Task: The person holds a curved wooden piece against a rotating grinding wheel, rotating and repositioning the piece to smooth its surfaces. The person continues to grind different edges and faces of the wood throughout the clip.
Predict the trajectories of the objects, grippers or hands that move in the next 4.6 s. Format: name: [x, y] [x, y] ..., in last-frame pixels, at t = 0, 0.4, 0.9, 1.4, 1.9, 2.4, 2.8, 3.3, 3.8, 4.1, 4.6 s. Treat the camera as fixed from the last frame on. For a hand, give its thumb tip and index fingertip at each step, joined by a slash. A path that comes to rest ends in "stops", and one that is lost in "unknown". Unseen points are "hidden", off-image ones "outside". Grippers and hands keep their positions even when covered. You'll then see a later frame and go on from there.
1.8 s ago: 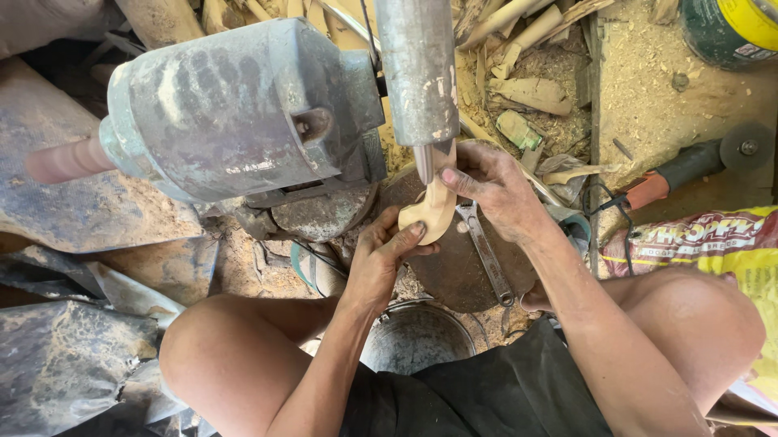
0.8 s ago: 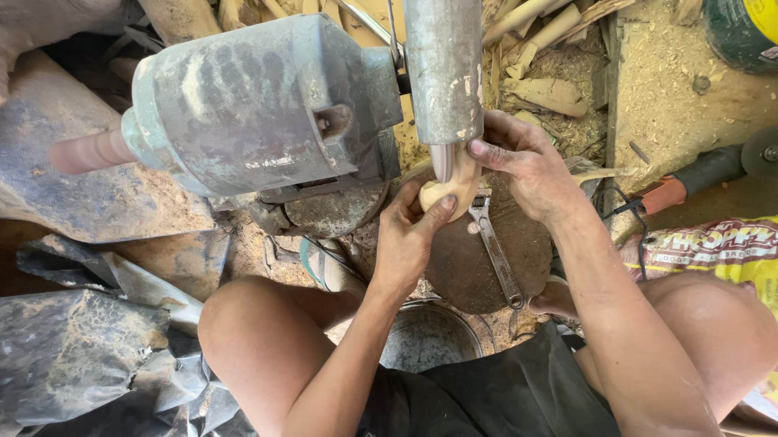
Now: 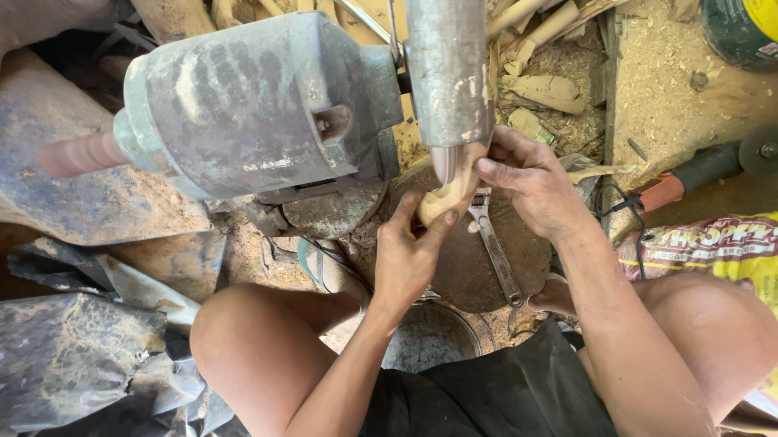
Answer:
curved pale wooden handle piece: [462, 182] [466, 179] [460, 188] [455, 194] [455, 199] [454, 203] [471, 220] [446, 250] [448, 265] [466, 210] [445, 194]
left hand: [448, 220]/[431, 193] [457, 201]/[447, 189] [447, 206]/[439, 192] [440, 217]/[435, 200] [438, 228]/[434, 209] [437, 234]/[437, 218] [449, 262]/[441, 233] [409, 231]/[405, 203] [436, 227]/[465, 215] [438, 236]/[430, 212] [420, 212]/[407, 194]
right hand: [484, 165]/[470, 130] [487, 150]/[477, 118] [469, 161]/[460, 127] [464, 173]/[456, 141] [464, 188]/[458, 154] [461, 194]/[457, 158] [509, 190]/[501, 148] [482, 296]/[493, 267] [478, 234]/[464, 214] [502, 177]/[494, 153] [486, 172]/[476, 141]

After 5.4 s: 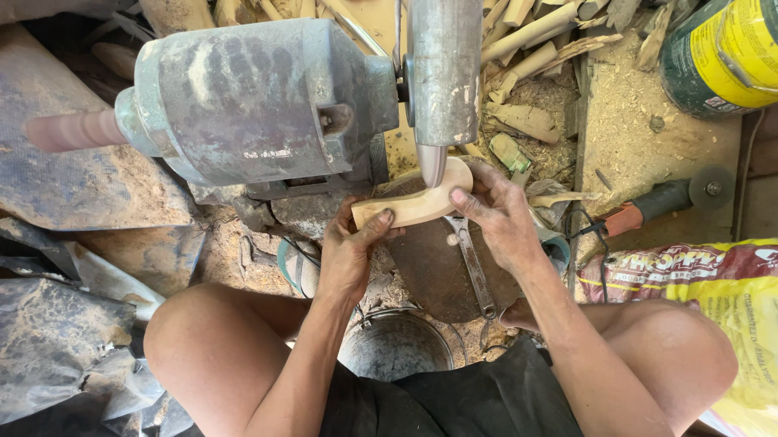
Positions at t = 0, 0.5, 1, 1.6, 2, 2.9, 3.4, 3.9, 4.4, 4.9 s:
curved pale wooden handle piece: [418, 205] [434, 212] [444, 220] [450, 207] [439, 209] [469, 207] [425, 215] [382, 224] [380, 215] [455, 204]
left hand: [386, 213]/[372, 195] [416, 234]/[394, 185] [428, 251]/[414, 218] [447, 247]/[437, 225] [421, 244]/[419, 232] [463, 252]/[459, 237] [390, 217]/[376, 193] [371, 207]/[372, 187] [363, 204]/[355, 179] [429, 243]/[422, 224]
right hand: [453, 197]/[454, 166] [471, 216]/[478, 180] [487, 200]/[482, 168] [462, 171]/[451, 153] [459, 179]/[453, 162] [480, 171]/[469, 153] [488, 219]/[475, 186] [423, 285]/[407, 254] [424, 275]/[410, 246] [499, 169]/[488, 153]

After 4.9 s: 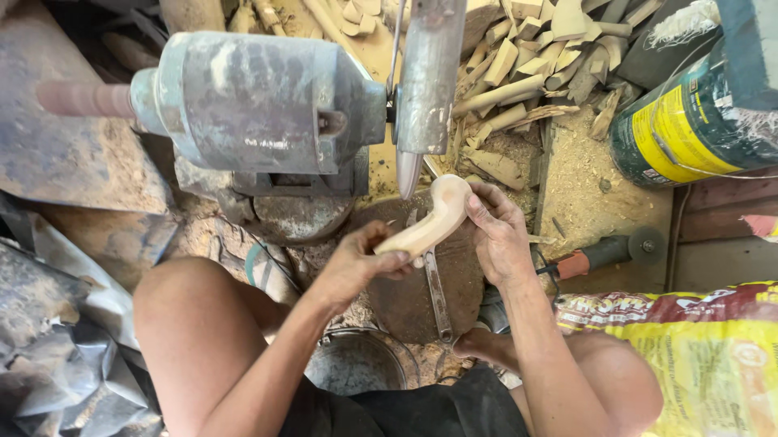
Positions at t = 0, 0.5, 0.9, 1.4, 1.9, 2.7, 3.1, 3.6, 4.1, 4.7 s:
curved pale wooden handle piece: [432, 225] [430, 217] [430, 215] [450, 211] [470, 196] [476, 192] [466, 205] [435, 221] [433, 233] [421, 216]
left hand: [404, 255]/[400, 241] [417, 250]/[418, 242] [424, 247]/[420, 240] [456, 245]/[446, 237] [493, 226]/[478, 219] [511, 213]/[495, 208] [488, 241]/[475, 227] [421, 255]/[401, 234] [388, 255]/[392, 226] [384, 228]/[384, 191]
right hand: [472, 198]/[465, 186] [449, 207]/[441, 192] [448, 201]/[441, 185] [455, 187]/[444, 171] [460, 173]/[446, 162] [460, 177]/[451, 159] [460, 181]/[447, 167] [451, 196]/[445, 181] [460, 238]/[469, 202] [451, 229]/[450, 191]

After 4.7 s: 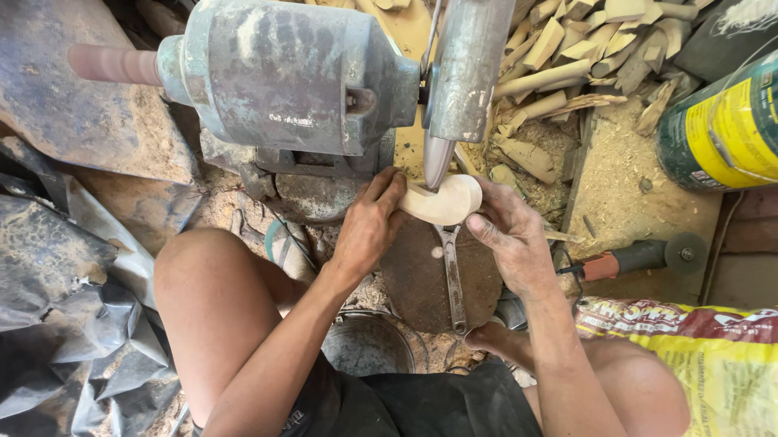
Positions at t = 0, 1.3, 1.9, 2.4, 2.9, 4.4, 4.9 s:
curved pale wooden handle piece: [438, 205] [440, 203] [444, 202] [449, 199] [455, 199] [442, 209] [439, 204]
left hand: [399, 215]/[400, 176] [407, 210]/[407, 174] [426, 210]/[419, 180] [445, 219]/[437, 184] [467, 233]/[454, 204] [396, 214]/[398, 178] [402, 206]/[399, 178]
right hand: [468, 222]/[470, 180] [463, 213]/[464, 178] [464, 210]/[463, 174] [467, 204]/[462, 170] [471, 197]/[463, 169] [481, 211]/[474, 180] [474, 204]/[469, 176]

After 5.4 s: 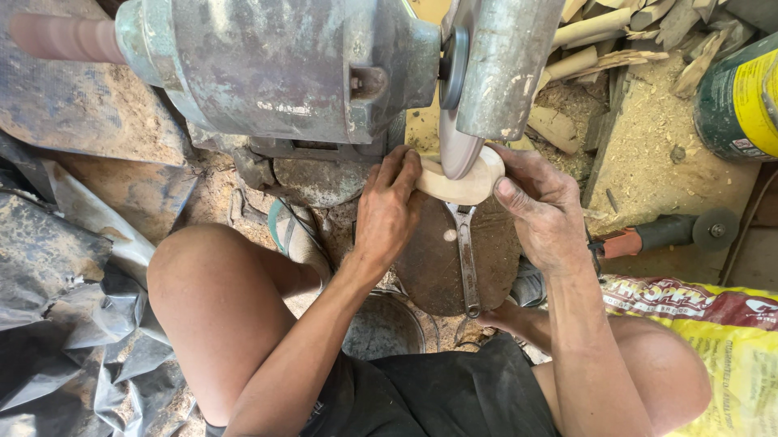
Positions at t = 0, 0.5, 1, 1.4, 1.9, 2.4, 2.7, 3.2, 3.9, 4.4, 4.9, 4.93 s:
curved pale wooden handle piece: [459, 186] [460, 187] [462, 185] [475, 180] [481, 185] [482, 191] [484, 196] [496, 201] [474, 192] [476, 189] [475, 172] [474, 172]
left hand: [416, 187]/[415, 152] [419, 186]/[417, 157] [436, 199]/[428, 166] [477, 216]/[465, 185] [503, 236]/[492, 214] [501, 242]/[501, 233] [497, 233]/[499, 242] [501, 256]/[498, 237] [487, 244]/[491, 233] [489, 263]/[497, 234] [482, 218]/[494, 219] [483, 216]/[494, 217]
right hand: [497, 186]/[491, 151] [500, 186]/[491, 152] [499, 179]/[487, 149] [505, 173]/[491, 146] [500, 169]/[491, 141] [498, 162]/[491, 140] [497, 158]/[493, 141] [513, 221]/[511, 132] [486, 191]/[485, 123] [486, 168]/[490, 113] [491, 138]/[491, 96] [492, 134]/[493, 94]

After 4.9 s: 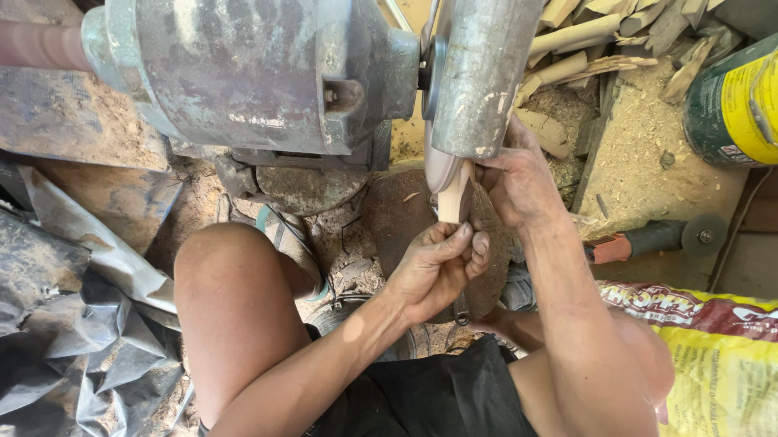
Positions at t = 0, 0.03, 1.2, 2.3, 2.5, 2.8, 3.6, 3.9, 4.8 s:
curved pale wooden handle piece: [456, 182] [455, 182] [464, 178] [457, 181] [468, 201] [500, 234] [439, 267] [466, 242] [455, 200]
left hand: [463, 229]/[475, 229] [464, 226]/[475, 227] [469, 191]/[477, 191] [465, 236]/[475, 238] [473, 289]/[483, 271] [464, 302]/[463, 254] [443, 261]/[430, 224] [438, 255]/[437, 227] [462, 260]/[461, 230]
right hand: [471, 147]/[472, 105] [472, 143]/[473, 102] [484, 114]/[487, 75] [466, 157]/[490, 107] [483, 196]/[484, 134] [539, 247]/[530, 170] [462, 291]/[459, 215] [477, 244]/[490, 173] [466, 189]/[466, 132]

